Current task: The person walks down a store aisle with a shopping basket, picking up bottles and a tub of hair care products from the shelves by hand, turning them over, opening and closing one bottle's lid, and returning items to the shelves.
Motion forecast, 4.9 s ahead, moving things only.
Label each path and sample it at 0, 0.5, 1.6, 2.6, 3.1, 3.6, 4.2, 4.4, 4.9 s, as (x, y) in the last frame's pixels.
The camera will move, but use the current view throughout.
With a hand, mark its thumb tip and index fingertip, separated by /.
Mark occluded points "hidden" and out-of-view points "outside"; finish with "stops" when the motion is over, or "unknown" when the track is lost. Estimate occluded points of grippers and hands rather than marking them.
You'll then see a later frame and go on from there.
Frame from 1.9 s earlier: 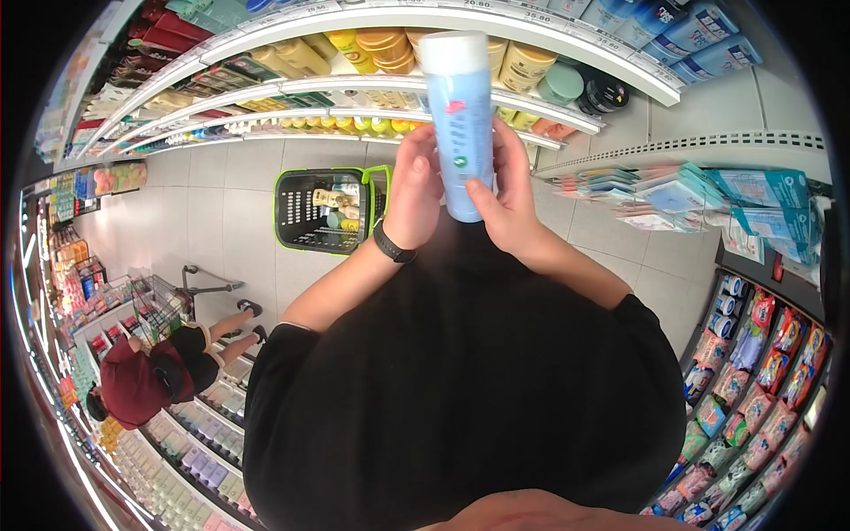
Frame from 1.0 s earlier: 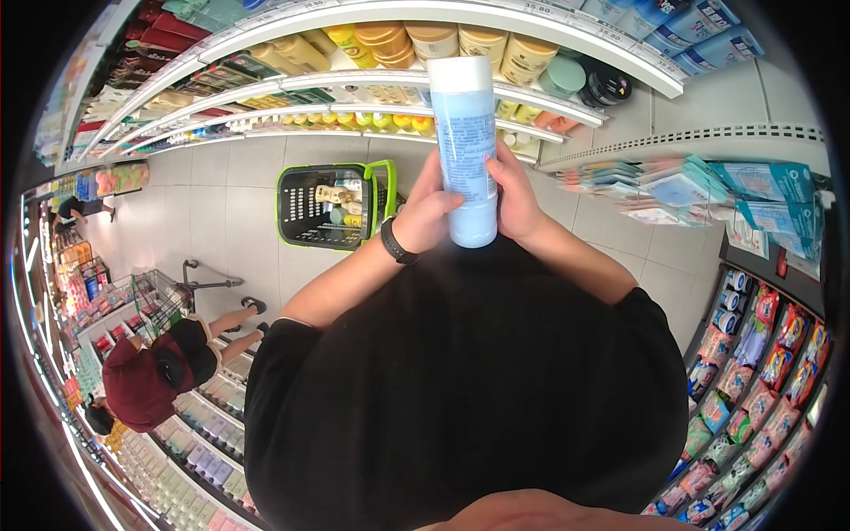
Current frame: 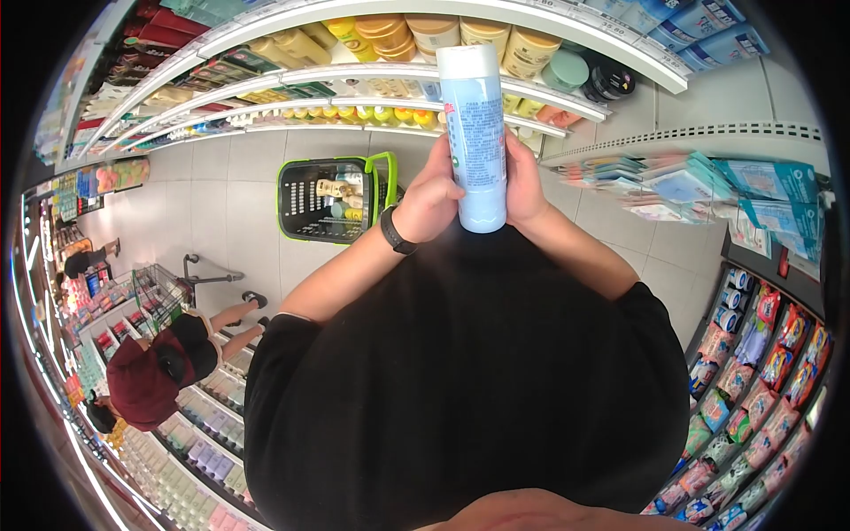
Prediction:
light blue conditioner bottle with white cap: (475, 137) (479, 135) (428, 122) (444, 133) (468, 159) (485, 160) stops
left hand: (458, 190)/(474, 125) (463, 190)/(475, 124) (406, 134)/(453, 118) (415, 142)/(440, 113) (466, 195)/(489, 149) (473, 189)/(492, 157) (482, 194)/(499, 157) (483, 193)/(494, 146) (485, 196)/(494, 145)
right hand: (505, 132)/(469, 117) (510, 126)/(470, 115) (427, 204)/(434, 165) (480, 141)/(474, 110) (502, 130)/(476, 119) (523, 119)/(469, 112) (521, 119)/(458, 115) stops

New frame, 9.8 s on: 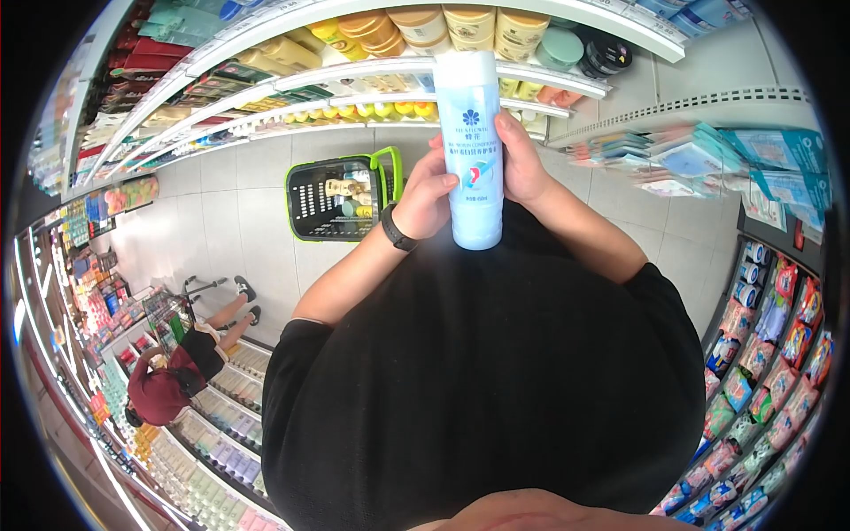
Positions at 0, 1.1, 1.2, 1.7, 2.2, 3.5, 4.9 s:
left hand: (451, 176)/(480, 149) (455, 172)/(482, 146) (455, 173)/(483, 146) (454, 172)/(482, 147) (456, 172)/(482, 146) (461, 194)/(465, 130) (460, 197)/(467, 132)
right hand: (501, 110)/(447, 118) (504, 106)/(446, 119) (504, 107)/(447, 119) (501, 106)/(448, 114) (502, 107)/(448, 115) (481, 129)/(463, 91) (499, 117)/(466, 93)

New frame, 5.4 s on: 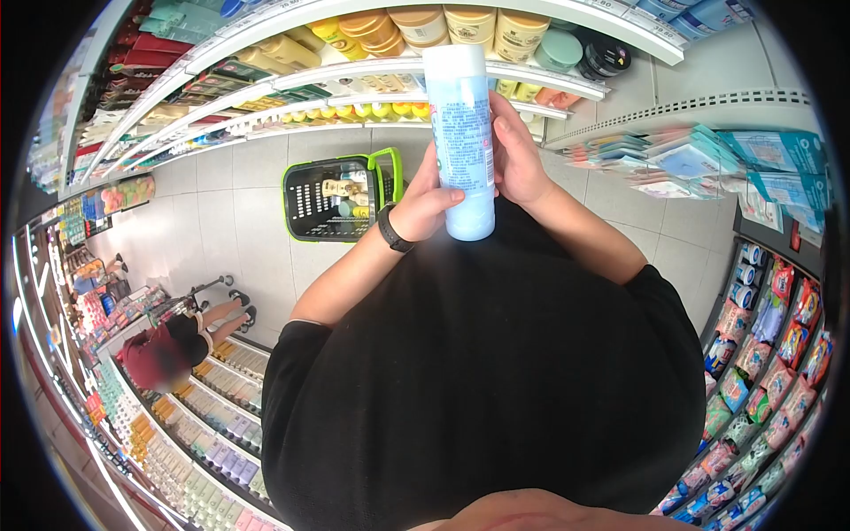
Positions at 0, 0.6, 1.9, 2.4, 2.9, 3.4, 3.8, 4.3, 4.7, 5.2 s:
light blue conditioner bottle with white cap: (462, 142) (464, 141) (482, 143) (502, 133) (495, 120) (468, 106) (454, 91) (442, 85) (443, 85) (456, 85)
green and black wheeled shopping basket: (332, 198) (332, 198) (332, 198) (332, 198) (332, 198) (305, 192) (285, 184) (287, 173) (287, 172) (278, 177)
left hand: (461, 192)/(469, 131) (443, 173)/(482, 133) (456, 158)/(495, 148) (450, 143)/(473, 136) (403, 137)/(396, 130) (382, 203)/(383, 215) (333, 204)/(336, 212) (294, 198)/(298, 206) (294, 197)/(297, 206) (302, 192)/(307, 208)
right hand: (500, 117)/(467, 93) (500, 112)/(471, 92) (523, 88)/(472, 88) (555, 79)/(526, 74) (510, 92)/(522, 84) (451, 109)/(468, 92) (436, 92)/(458, 81) (425, 83)/(452, 72) (423, 68)/(435, 60) (440, 117)/(455, 113)

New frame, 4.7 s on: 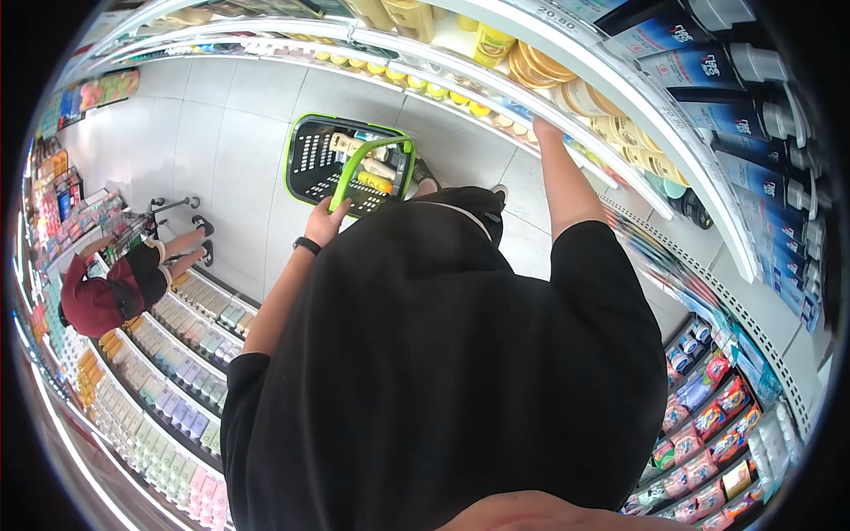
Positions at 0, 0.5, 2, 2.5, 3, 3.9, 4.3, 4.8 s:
green and black wheeled shopping basket: (345, 166) (346, 182) (311, 267) (298, 276) (285, 242) (274, 192) (274, 196) (266, 213)
left hand: (349, 202)/(343, 207) (368, 210)/(366, 225) (389, 305)/(388, 295) (375, 310)/(372, 298) (344, 284)/(343, 275) (302, 256)/(312, 254) (288, 243)/(295, 242) (283, 246)/(291, 242)
right hand: (535, 102)/(547, 96) (523, 156)/(535, 155) (501, 262)/(510, 256) (459, 259)/(468, 250) (479, 233)/(489, 233) (494, 227)/(501, 231) (426, 234)/(435, 232) (433, 263)/(442, 261)

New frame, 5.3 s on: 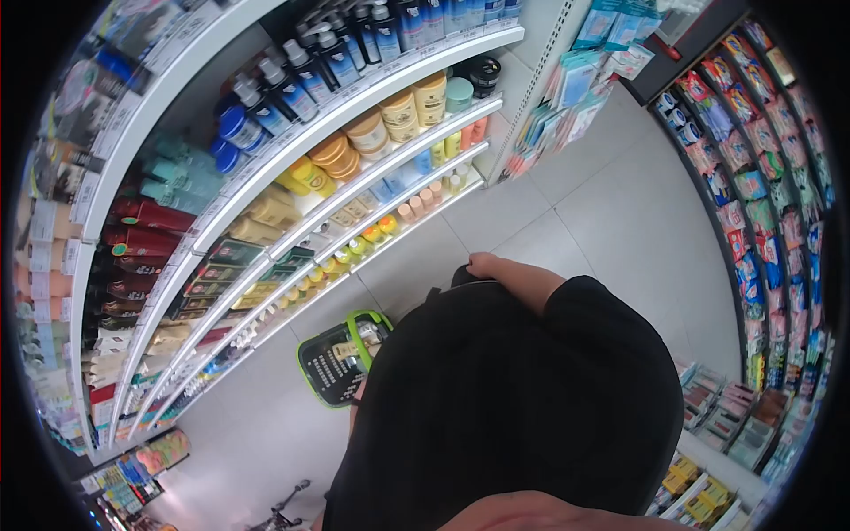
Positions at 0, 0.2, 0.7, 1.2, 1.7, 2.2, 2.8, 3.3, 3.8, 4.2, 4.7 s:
green and black wheeled shopping basket: (344, 358) (359, 345) (377, 331) (374, 339) (359, 354) (335, 373) (279, 414) (256, 423) (229, 418) (221, 423) (208, 446)
left hand: (383, 376)/(386, 368) (412, 360)/(413, 354) (449, 335)/(446, 335) (451, 311)/(448, 315) (456, 308)/(452, 315) (440, 327)/(436, 329) (332, 373)/(334, 374) (300, 379)/(311, 387) (282, 396)/(294, 405) (265, 400)/(275, 402) (242, 433)/(249, 433)
right hand: (468, 269)/(472, 266) (488, 247)/(491, 245) (545, 217)/(549, 218) (523, 222)/(525, 220) (536, 231)/(540, 227) (496, 225)/(499, 222) (428, 270)/(432, 262) (358, 306)/(365, 298) (309, 303)/(310, 300) (256, 326)/(259, 321) (243, 356)/(247, 351)

